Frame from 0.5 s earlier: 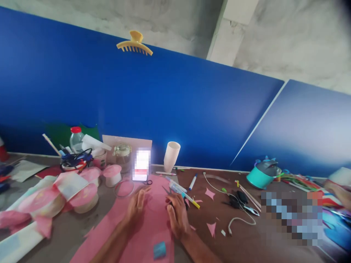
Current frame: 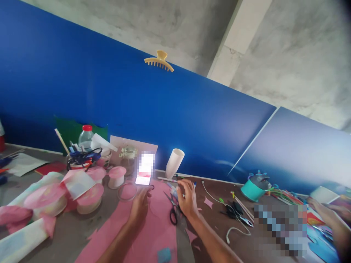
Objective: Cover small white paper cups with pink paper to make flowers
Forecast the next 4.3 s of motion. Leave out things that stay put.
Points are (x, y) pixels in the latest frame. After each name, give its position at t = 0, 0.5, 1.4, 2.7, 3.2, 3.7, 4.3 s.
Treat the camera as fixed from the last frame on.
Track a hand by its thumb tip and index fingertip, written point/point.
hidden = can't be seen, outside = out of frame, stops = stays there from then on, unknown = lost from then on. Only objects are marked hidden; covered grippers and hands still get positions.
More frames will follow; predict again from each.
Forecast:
small white paper cup: hidden (176, 156) (162, 186) (151, 187) (168, 205) (160, 198) (152, 190)
pink paper circle: hidden hidden (160, 207) (160, 207) (161, 204) (163, 201) (175, 198)
left hand: (148, 192)/(153, 189) (151, 190)/(157, 190) (160, 198)/(158, 183) (154, 192)/(149, 186) (168, 215)/(166, 202) (168, 214)/(172, 204) (154, 196)/(149, 184)
right hand: (180, 187)/(177, 182) (177, 156)/(173, 156) (167, 182)/(162, 189) (172, 203)/(167, 209) (184, 199)/(179, 200) (166, 218)/(163, 202) (187, 193)/(180, 199)

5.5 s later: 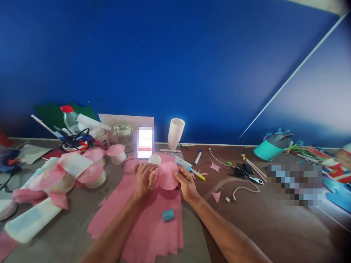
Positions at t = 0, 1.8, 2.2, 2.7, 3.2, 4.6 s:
white marker with blue ends: hidden hidden hidden hidden (182, 159) (167, 164)
left hand: (154, 170)/(159, 169) (167, 174)/(166, 171) (166, 178)/(166, 168) stops
right hand: (174, 172)/(170, 172) (185, 164)/(182, 161) (184, 167)/(183, 163) (184, 163)/(183, 159) (188, 166)/(186, 160) (175, 171)/(171, 162)

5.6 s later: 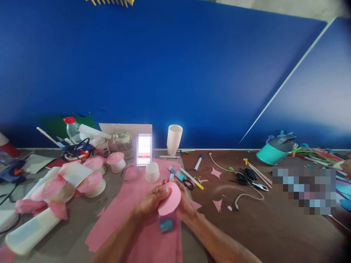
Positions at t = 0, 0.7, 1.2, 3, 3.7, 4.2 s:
pink paper circle: (169, 199) (169, 192) (176, 200) (158, 193) (164, 197) (163, 182)
white marker with blue ends: (171, 178) (163, 213) (165, 221) (159, 195) (163, 196) (186, 167)
left hand: (170, 188)/(171, 193) (171, 185)/(170, 200) (176, 188)/(176, 202) (158, 182)/(159, 193) (163, 187)/(164, 192) (161, 176)/(163, 175)

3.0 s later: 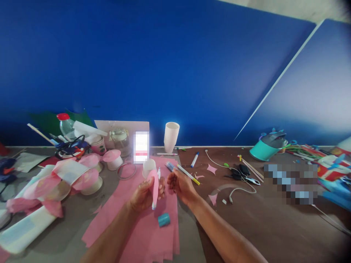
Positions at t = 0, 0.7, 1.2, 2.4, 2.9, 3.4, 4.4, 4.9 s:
pink paper circle: (155, 188) (161, 192) (160, 178) hidden hidden (160, 179) stops
white marker with blue ends: (156, 190) (160, 191) (183, 164) (175, 190) (173, 188) (173, 188) (173, 189) (182, 182)
left hand: (155, 178)/(157, 188) (161, 182)/(161, 187) (159, 172)/(160, 172) unknown
right hand: (173, 166)/(168, 177) (168, 185)/(154, 182) (182, 165)/(185, 160) (165, 183)/(162, 187) (166, 182)/(163, 187) (166, 182)/(163, 185) (166, 181)/(164, 184) (177, 176)/(173, 167)

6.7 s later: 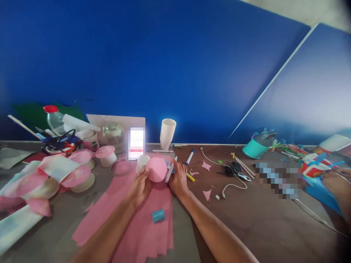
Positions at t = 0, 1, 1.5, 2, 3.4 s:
pink paper circle: (157, 169) (152, 169) (153, 170) (154, 173) (146, 173)
white marker with blue ends: (170, 172) (164, 179) (159, 189) (163, 187) (174, 174)
right hand: (172, 172)/(170, 160) (167, 177)/(163, 165) (162, 181)/(156, 179) (164, 179)/(160, 171) (173, 167)/(164, 172)

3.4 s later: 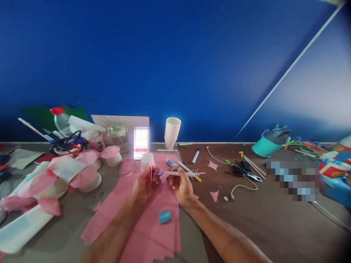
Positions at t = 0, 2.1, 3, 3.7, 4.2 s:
pink paper circle: (151, 173) (161, 185) (156, 170) (161, 173) (164, 176)
white marker with blue ends: (180, 174) (181, 183) (153, 191) (151, 193) (150, 196)
left hand: (154, 168)/(154, 169) (162, 174)/(164, 185) (153, 166)/(152, 165) (156, 168)/(154, 174) (160, 170)/(157, 179)
right hand: (179, 166)/(170, 172) (173, 177)/(160, 175) (172, 176)/(167, 168) (180, 182)/(179, 176) (185, 181)/(181, 174)

